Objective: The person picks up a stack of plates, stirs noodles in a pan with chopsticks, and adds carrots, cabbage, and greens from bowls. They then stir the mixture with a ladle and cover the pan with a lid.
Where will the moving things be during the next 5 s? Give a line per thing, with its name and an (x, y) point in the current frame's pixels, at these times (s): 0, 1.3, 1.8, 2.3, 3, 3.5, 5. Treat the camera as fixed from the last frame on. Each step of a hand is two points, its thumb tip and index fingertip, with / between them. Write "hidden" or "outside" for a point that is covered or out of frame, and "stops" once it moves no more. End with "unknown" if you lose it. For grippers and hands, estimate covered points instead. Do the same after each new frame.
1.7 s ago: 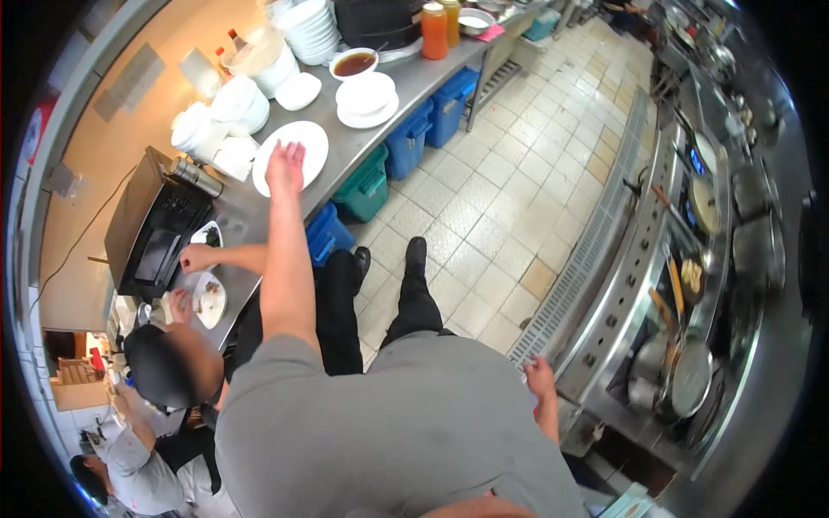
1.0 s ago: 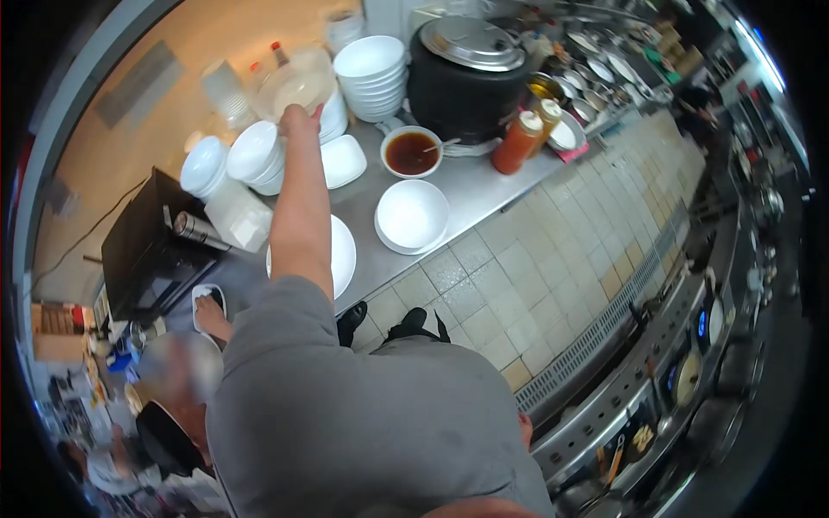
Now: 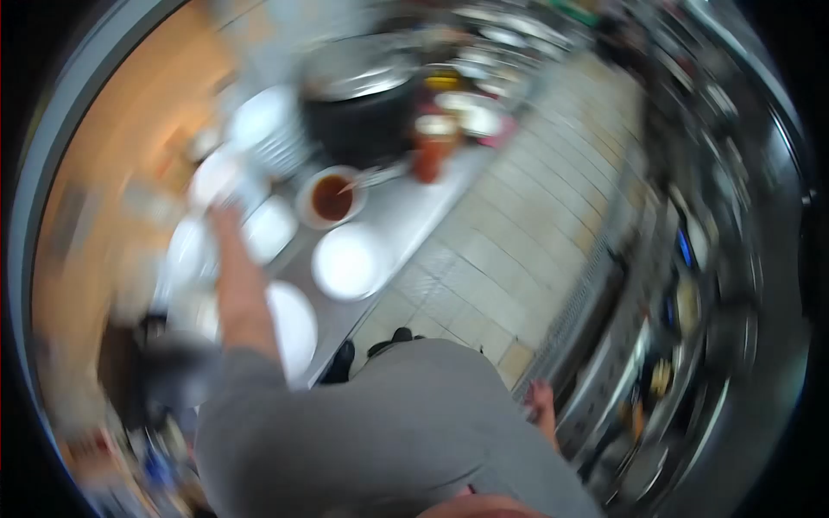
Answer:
stack of white plates: (227, 181) (270, 159) (516, 132) (644, 111) (670, 68) (686, 76) (698, 120)
small white plate: hidden hidden hidden hidden hidden (719, 92) (714, 141)
left hand: (238, 197)/(221, 192) (275, 191)/(258, 178) (516, 136)/(505, 126) (633, 92)/(632, 104) (663, 120)/(666, 123) (684, 115)/(688, 124) (695, 113)/(694, 113)
right hand: (531, 379)/(530, 378) (549, 357)/(545, 354) (608, 152)/(590, 143) (660, 124)/(658, 119) (675, 77)/(672, 73) (690, 84)/(687, 82) (712, 144)/(710, 145)

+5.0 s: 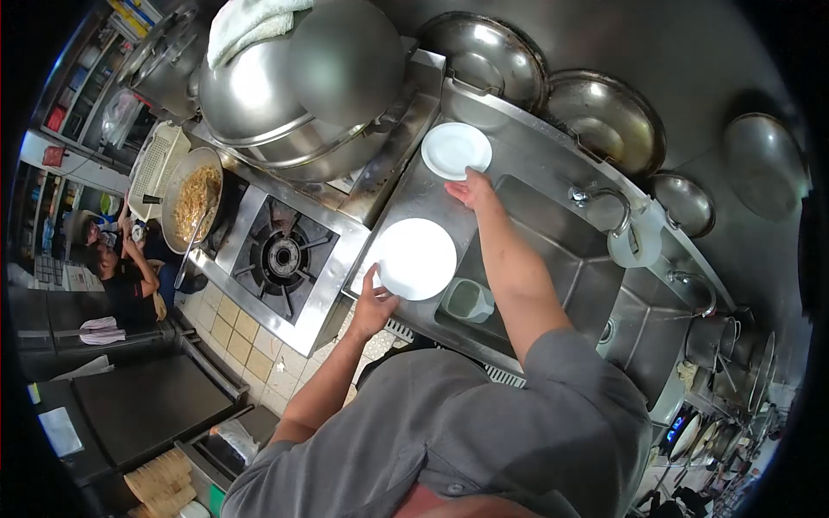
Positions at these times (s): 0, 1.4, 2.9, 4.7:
stack of white plates: (412, 259) (431, 253) stops
small white plate: (456, 150) (432, 252) (432, 252) hidden
glass pan lid: (686, 435) (686, 435) (686, 435) (757, 423)
left hand: (396, 294)/(374, 264) (535, 407)/(545, 390) (665, 508)/(667, 504) (770, 398)/(777, 388)
right hand: (466, 160)/(462, 166) (562, 455)/(565, 447) outside (678, 494)/(678, 492)

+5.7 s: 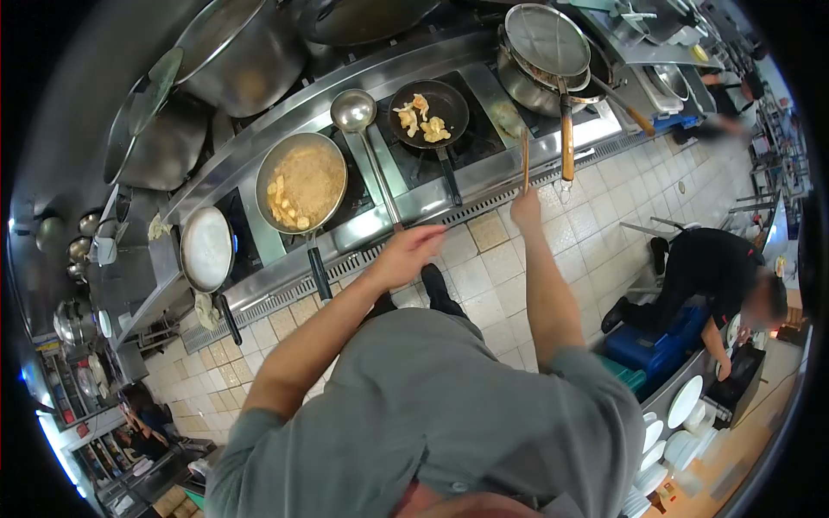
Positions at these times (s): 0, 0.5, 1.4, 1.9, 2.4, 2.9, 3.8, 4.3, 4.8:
wooden chopstick: (523, 162) (554, 244) (539, 264) (267, 200) (279, 197) (283, 204) (254, 213) (259, 190) (289, 199)
wooden chopstick: (527, 162) (596, 277) (543, 285) (328, 197) (288, 207) (309, 189) (316, 178) (304, 180) (310, 193)
left hand: (437, 239)/(444, 226) (544, 268)/(542, 269) (513, 277)/(514, 279) (248, 220)/(254, 207) (252, 212)/(262, 202) (251, 218)/(258, 212) (221, 219)/(228, 214) (230, 204)/(237, 197) (259, 207)/(265, 201)
right hand: (520, 188)/(521, 188) (572, 295)/(566, 295) (550, 308)/(548, 314) (360, 213)/(347, 197) (314, 203)/(312, 199) (332, 186)/(335, 185) (329, 162)/(335, 163) (324, 171)/(325, 173) (328, 178)/(330, 179)

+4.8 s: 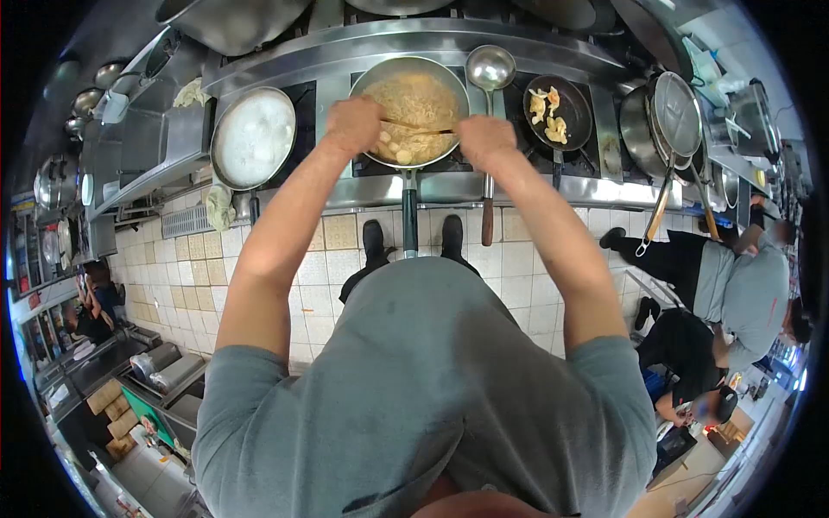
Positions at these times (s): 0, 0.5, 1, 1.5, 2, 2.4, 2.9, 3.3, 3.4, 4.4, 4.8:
wooden chopstick: (399, 124) (365, 136) (405, 135) (383, 123) (386, 143) (345, 108) (365, 100) (373, 95) (373, 109) (345, 94) (352, 109)
wooden chopstick: (437, 132) (431, 150) (447, 127) (462, 128) (451, 144) (459, 102) (438, 103) (428, 107) (435, 113) (415, 91) (428, 111)
left hand: (368, 119)/(374, 115) (333, 129)/(336, 129) (377, 133)/(388, 130) (354, 121)/(363, 119) (363, 143)/(371, 138) (315, 117)/(326, 109) (329, 101)/(339, 97) (338, 102)/(348, 97) (337, 111)/(345, 105) (323, 104)/(330, 100) (330, 123)/(340, 115)
right hand: (474, 131)/(470, 131) (463, 160)/(456, 159) (487, 125)/(477, 124) (500, 129)/(500, 129) (483, 153)/(470, 145) (494, 119)/(482, 107) (477, 114)/(469, 112) (469, 114)/(467, 115) (468, 118)/(467, 116) (443, 99)/(445, 100) (463, 122)/(449, 117)

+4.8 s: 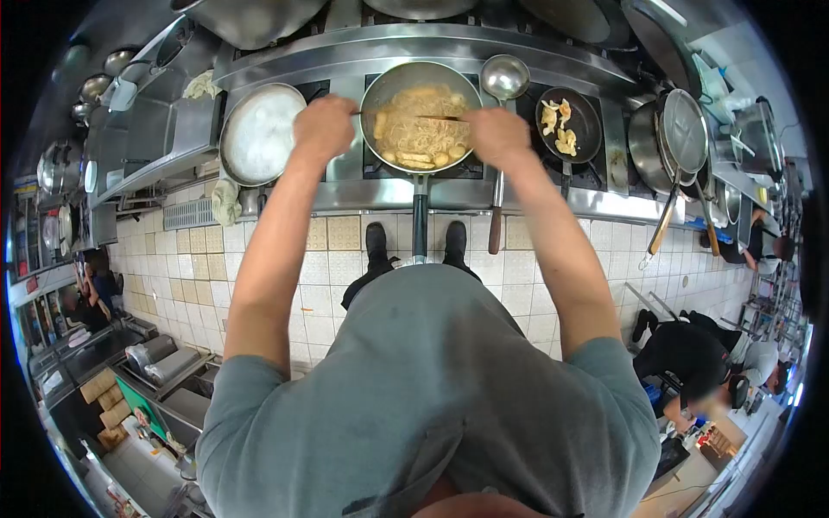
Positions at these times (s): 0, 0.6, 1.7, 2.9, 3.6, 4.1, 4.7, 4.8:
wooden chopstick: (369, 111) (372, 107) (358, 138) (509, 129) (617, 170) (607, 176) stops
wooden chopstick: (444, 118) (468, 124) (472, 115) (525, 129) (618, 170) (615, 177) stops
left hand: (347, 123)/(356, 116) (345, 110)/(350, 107) (329, 130)/(337, 128) (525, 165)/(525, 160) (397, 208)/(395, 202) (405, 234)/(405, 234) (427, 206)/(423, 208) (426, 205)/(420, 207)
right hand: (479, 131)/(465, 125) (503, 129)/(496, 128) (500, 126)/(496, 122) (538, 173)/(531, 167) (620, 190)/(627, 194) (518, 319)/(534, 317) (495, 358)/(493, 355) (502, 358)/(501, 355)

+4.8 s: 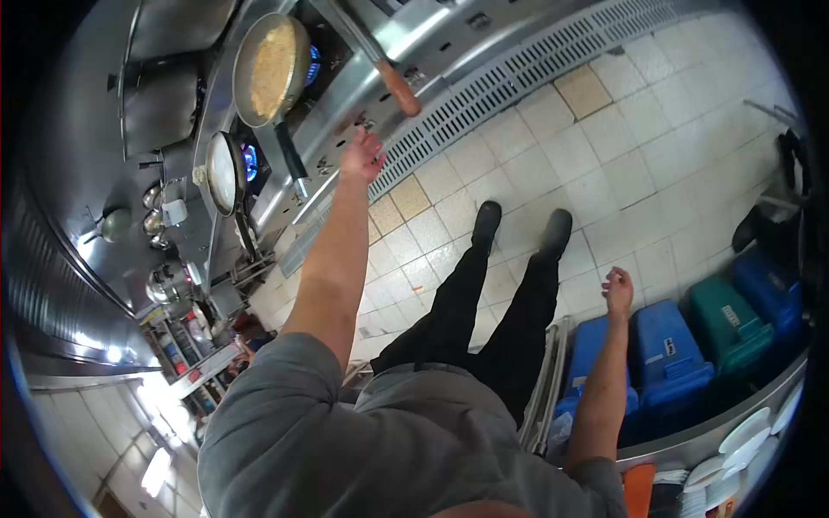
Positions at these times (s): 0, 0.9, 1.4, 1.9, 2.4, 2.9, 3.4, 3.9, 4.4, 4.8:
steel container of shredded carrots: hidden hidden hidden hidden hidden outside outside outside (333, 486) (278, 406)
left hand: (361, 124)/(372, 129) (365, 121)/(366, 128) (359, 144)/(360, 152) (411, 234)/(406, 218) (390, 243)/(402, 235) (467, 394)/(472, 387) outside outside (336, 477)/(358, 480) (283, 393)/(294, 372)
right hand: (612, 268)/(612, 264) (595, 303)/(594, 302) (593, 306)/(592, 310) (585, 328)/(592, 329) (422, 446)/(437, 444) outside outside (321, 510)/(321, 515) (351, 465)/(366, 478) (302, 405)/(300, 399)

